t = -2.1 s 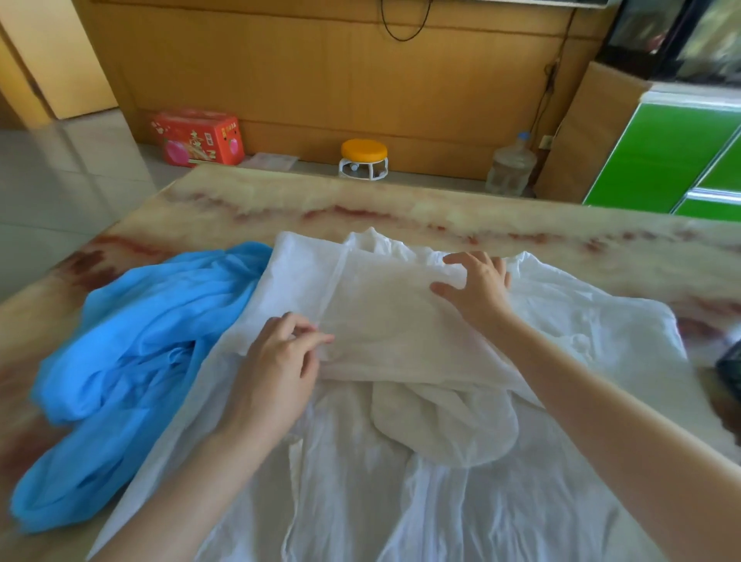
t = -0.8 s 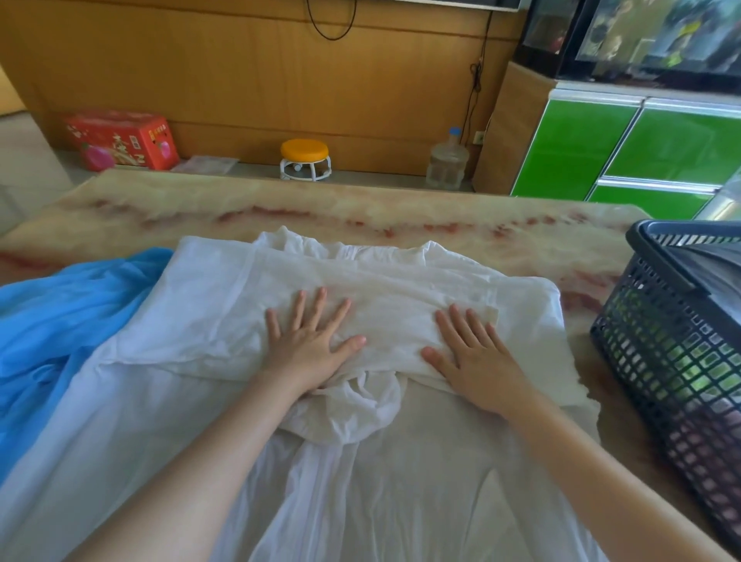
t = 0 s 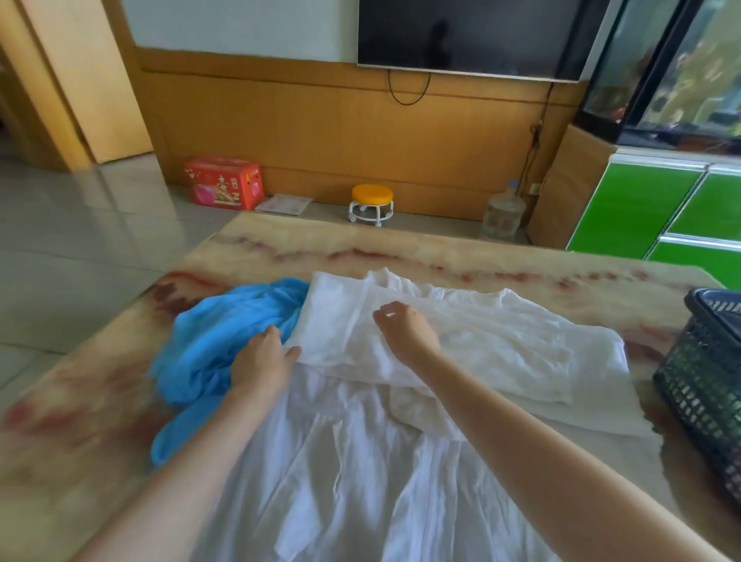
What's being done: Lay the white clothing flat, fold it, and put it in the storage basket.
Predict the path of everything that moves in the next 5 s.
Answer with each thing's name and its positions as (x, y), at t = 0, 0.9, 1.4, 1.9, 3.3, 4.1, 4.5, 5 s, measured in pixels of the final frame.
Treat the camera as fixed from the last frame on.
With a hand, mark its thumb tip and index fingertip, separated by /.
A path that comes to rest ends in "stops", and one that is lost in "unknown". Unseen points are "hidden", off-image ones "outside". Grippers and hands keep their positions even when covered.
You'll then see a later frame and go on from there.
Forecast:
white hooded jacket: (411, 423) (407, 414) (446, 415) (506, 409) (471, 405) (498, 428) (509, 456) (527, 521)
left hand: (297, 343)/(275, 335) (321, 332)/(308, 349) (392, 369)/(390, 330) (510, 407)/(504, 381) (467, 402)/(451, 359) (469, 405)/(453, 361) (462, 409)/(444, 363) outside/(343, 554)
right hand: (380, 312)/(384, 307) (315, 291)/(331, 302) (397, 307)/(394, 308) (489, 333)/(485, 334) (431, 251)/(433, 260) (451, 355)/(444, 339) (452, 375)/(460, 347) (390, 543)/(383, 499)

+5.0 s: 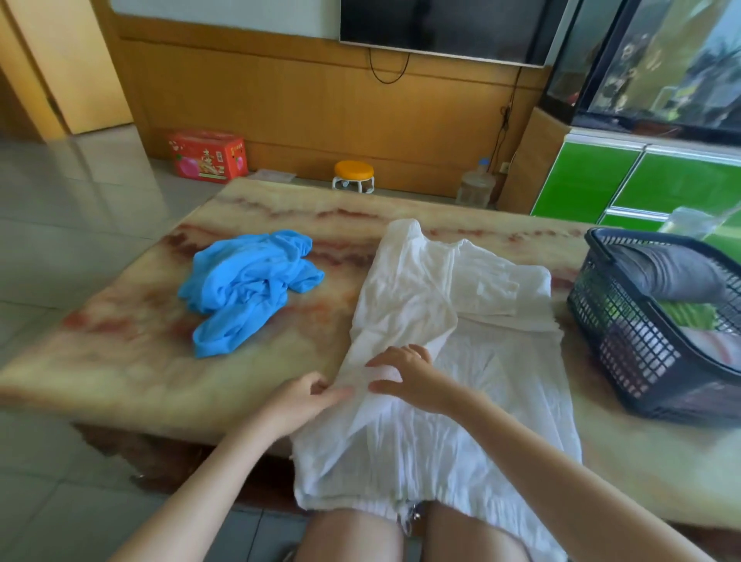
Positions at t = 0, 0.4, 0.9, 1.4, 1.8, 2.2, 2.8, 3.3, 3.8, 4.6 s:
white hooded jacket: (457, 359) (452, 370) (450, 386) (452, 387) (450, 392) (451, 393) (455, 377) (446, 368) (445, 346) (455, 354)
left hand: (356, 382)/(338, 390) (376, 489)/(365, 455) (409, 549)/(404, 518) (343, 470)/(325, 449) (336, 489)/(318, 470) (345, 492)/(328, 453) (406, 385)/(413, 364) (429, 329)/(427, 309) (440, 315)/(436, 290) (472, 302)/(472, 284)
right hand: (369, 378)/(364, 360) (410, 422)/(404, 422) (416, 480)/(440, 432) (451, 450)/(445, 425) (444, 477)/(433, 445) (425, 480)/(432, 436) (444, 400)/(446, 368) (433, 326)/(429, 317) (442, 282)/(451, 265) (538, 305)/(565, 303)

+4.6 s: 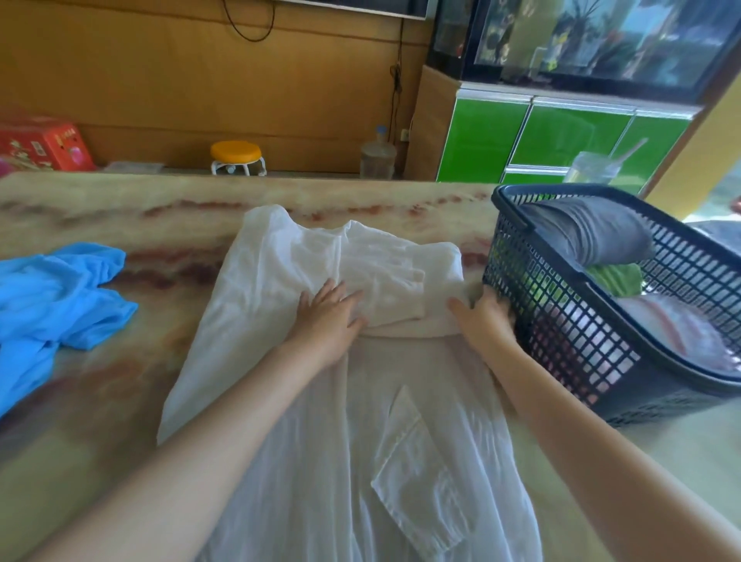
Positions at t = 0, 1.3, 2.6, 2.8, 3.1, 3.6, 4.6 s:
white hooded jacket: (353, 388) (330, 355) (270, 373) (269, 380) (264, 382) (263, 383) (233, 488)
left hand: (363, 312)/(362, 285) (454, 275)/(445, 274) (259, 257)/(264, 254) (257, 260)/(254, 244) (272, 276)/(253, 234) (262, 332)/(282, 319) (257, 558)/(294, 539)
right hand: (449, 299)/(481, 288) (466, 350)/(491, 367) (241, 356)/(231, 355) (232, 352)/(237, 336) (232, 375)/(239, 337) (255, 379)/(253, 390) outside

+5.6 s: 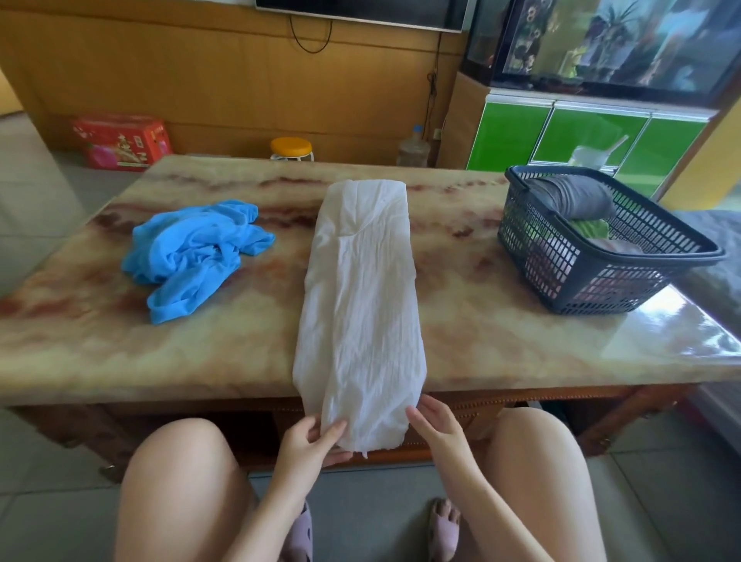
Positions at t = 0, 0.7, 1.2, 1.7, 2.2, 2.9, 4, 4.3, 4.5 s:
white hooded jacket: (361, 307) (362, 317) (360, 322) (359, 318) (361, 308) (360, 280) (359, 279) (359, 276) (358, 271)
left hand: (343, 426)/(343, 420) (341, 424)/(333, 420) (326, 440)/(338, 402) (309, 433)/(336, 396) (323, 388)/(336, 387) (321, 318)/(307, 340) (321, 373)/(328, 336) (322, 369)/(323, 333) (318, 338)/(318, 333)
right hand: (405, 410)/(414, 399) (410, 451)/(426, 419) (428, 461)/(390, 430) (412, 426)/(403, 422) (413, 394)/(407, 393) (386, 338)/(406, 303) (389, 382)/(384, 332) (401, 356)/(392, 329) (402, 341)/(395, 328)

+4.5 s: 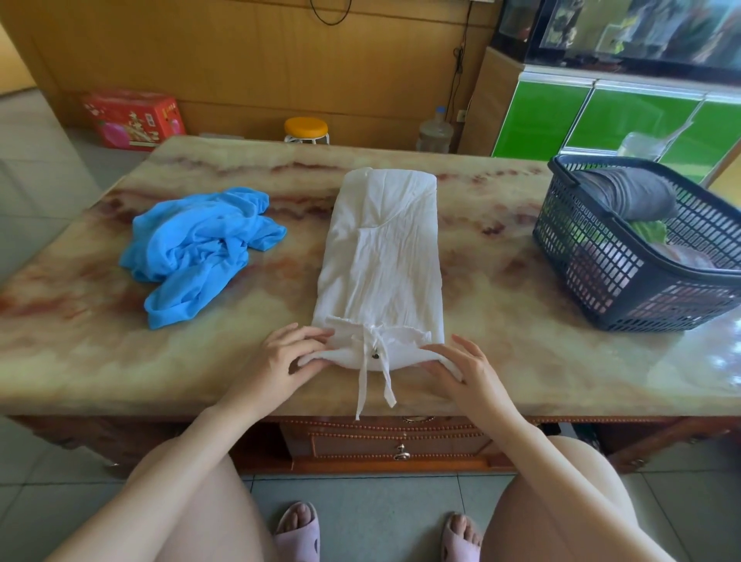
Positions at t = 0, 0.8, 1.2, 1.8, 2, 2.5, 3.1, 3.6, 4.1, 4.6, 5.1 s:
white hooded jacket: (380, 278) (382, 289) (384, 291) (382, 288) (382, 288) (383, 273) (382, 300) (381, 299) (382, 289) (384, 323) (381, 324)
left hand: (332, 357)/(332, 346) (335, 308)/(315, 333) (342, 339)/(355, 325) (350, 372)/(353, 328) (348, 371)/(348, 328) (339, 320)/(328, 331) (333, 311)/(310, 332) (345, 358)/(356, 327) (330, 361)/(339, 323) (337, 312)/(303, 342) (342, 342)/(353, 328)
right hand: (428, 361)/(419, 344) (433, 316)/(441, 344) (431, 325)/(440, 326) (417, 386)/(420, 337) (426, 381)/(424, 339) (433, 338)/(434, 343) (434, 313)/(452, 345) (417, 345)/(415, 322) (447, 350)/(427, 326) (439, 317)/(470, 346) (426, 348)/(422, 322)

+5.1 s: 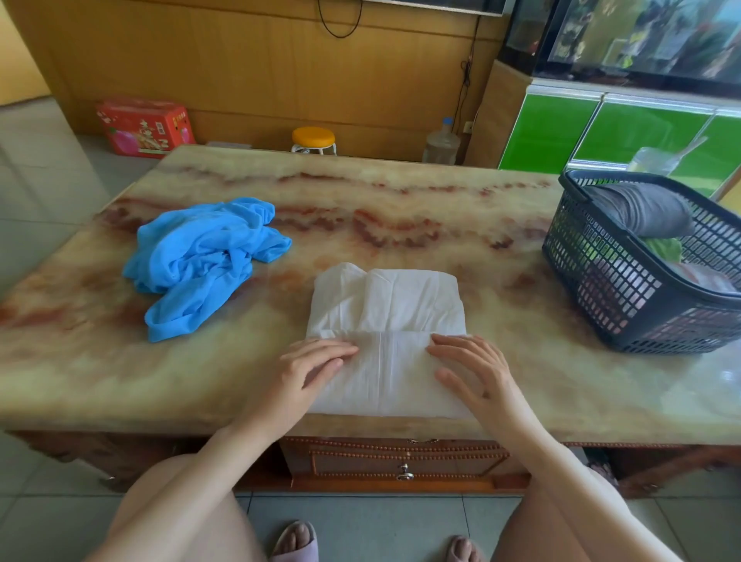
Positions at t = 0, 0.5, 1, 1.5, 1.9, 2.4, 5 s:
white hooded jacket: (387, 343) (389, 339) (395, 344) (393, 352) (393, 348) (385, 348) (679, 247)
left hand: (346, 362)/(358, 347) (354, 402)/(350, 340) (356, 325)/(333, 319) (343, 320)/(343, 290) (342, 334)/(358, 320) (337, 343)/(351, 319) (634, 235)/(638, 210)
right hand: (433, 370)/(429, 342) (434, 421)/(438, 356) (444, 336)/(471, 378) (442, 329)/(446, 318) (435, 323)/(449, 303) (444, 342)/(445, 300) (715, 250)/(689, 218)

